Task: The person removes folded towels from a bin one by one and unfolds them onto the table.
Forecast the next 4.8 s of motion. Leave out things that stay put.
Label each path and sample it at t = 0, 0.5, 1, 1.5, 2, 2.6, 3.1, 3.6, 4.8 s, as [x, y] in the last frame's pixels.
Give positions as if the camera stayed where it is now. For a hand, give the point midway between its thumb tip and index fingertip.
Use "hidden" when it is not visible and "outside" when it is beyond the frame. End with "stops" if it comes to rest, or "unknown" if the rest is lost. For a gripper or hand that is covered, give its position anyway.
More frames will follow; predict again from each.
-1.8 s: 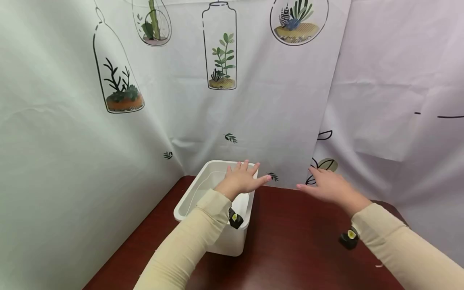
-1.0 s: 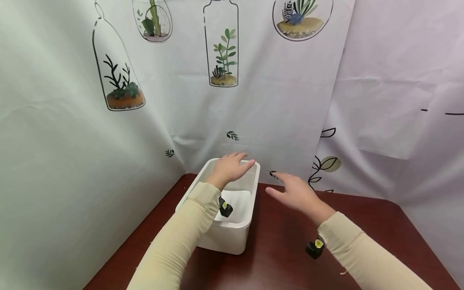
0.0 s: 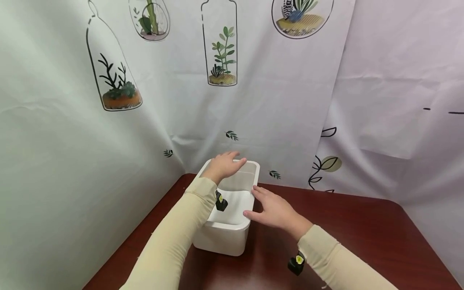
left hand: [239, 156] [235, 169] [236, 177] [236, 186] [234, 196] [231, 199] [228, 201] [228, 200] [222, 196]

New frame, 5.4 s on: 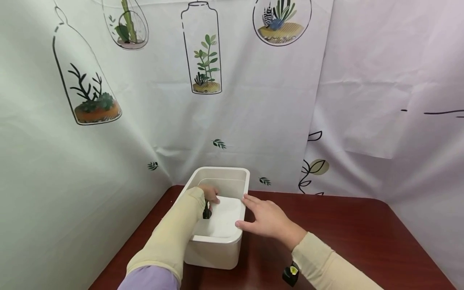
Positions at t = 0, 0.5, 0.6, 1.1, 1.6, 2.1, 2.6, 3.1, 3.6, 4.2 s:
white towel: [221, 217] [222, 216] [222, 215] [221, 211] [218, 207] [217, 201] [216, 196] [217, 194] [216, 193] [221, 184]
left hand: [216, 205] [217, 201] [217, 200] [217, 193] [213, 190] [209, 183] [207, 177] [206, 176] [204, 173] [207, 160]

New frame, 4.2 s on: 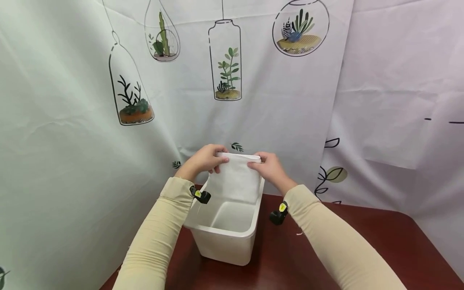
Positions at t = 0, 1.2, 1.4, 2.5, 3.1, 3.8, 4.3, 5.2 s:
white towel: [236, 178] [260, 172] [269, 175] [299, 213] [307, 243] [309, 266] [307, 261] [308, 259]
left hand: [226, 160] [250, 150] [258, 153] [288, 192] [295, 221] [298, 241] [296, 236] [293, 234]
right hand: [246, 164] [275, 155] [283, 156] [318, 195] [326, 225] [324, 251] [320, 241] [321, 241]

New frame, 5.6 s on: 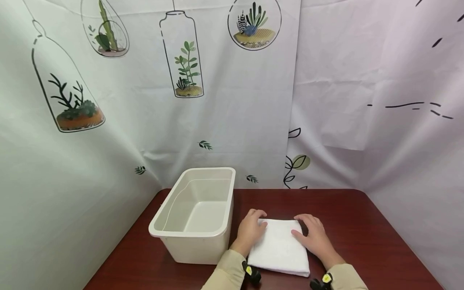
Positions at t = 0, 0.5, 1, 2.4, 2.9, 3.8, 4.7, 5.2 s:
white towel: [279, 246] [278, 245] [279, 237] [281, 231] [281, 230] [280, 232] [289, 233] [297, 233]
left hand: [264, 224] [261, 247] [265, 241] [246, 221] [248, 222] [265, 237] stops
right hand: [292, 228] [293, 249] [294, 239] [258, 249] [272, 236] [300, 231] [324, 235] [342, 244]

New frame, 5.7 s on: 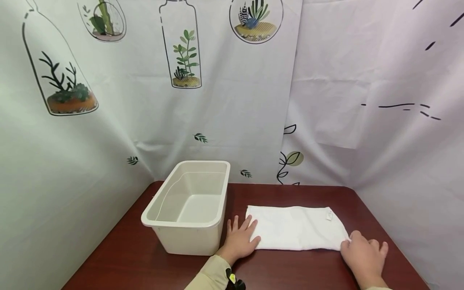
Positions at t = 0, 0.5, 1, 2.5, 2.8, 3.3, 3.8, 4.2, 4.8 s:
white towel: [297, 228] [298, 229] [298, 229] [294, 226] [292, 224] [290, 220] [291, 219] [294, 221] [296, 222]
left hand: [256, 232] [256, 232] [259, 227] [258, 221] [254, 215] [252, 207] [247, 203] [247, 210] [248, 222]
right hand: [352, 244] [358, 249] [322, 228] [330, 215] [331, 212] [327, 206] [330, 207] [337, 215] [351, 228]

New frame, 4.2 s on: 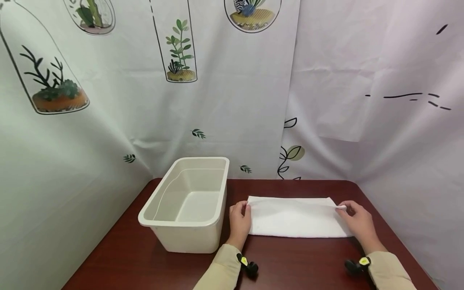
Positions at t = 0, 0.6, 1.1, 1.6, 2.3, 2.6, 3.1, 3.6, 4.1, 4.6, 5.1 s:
white towel: [294, 217] [297, 218] [298, 225] [299, 233] [298, 231] [297, 228] [292, 219] [292, 218] [294, 224] stops
left hand: [246, 207] [247, 220] [248, 231] [249, 245] [244, 245] [244, 241] [243, 230] [244, 225] [240, 251] [248, 234] [265, 227]
right hand: [339, 211] [353, 225] [357, 238] [361, 250] [356, 251] [352, 247] [344, 237] [344, 235] [361, 264] [352, 244] [329, 224]

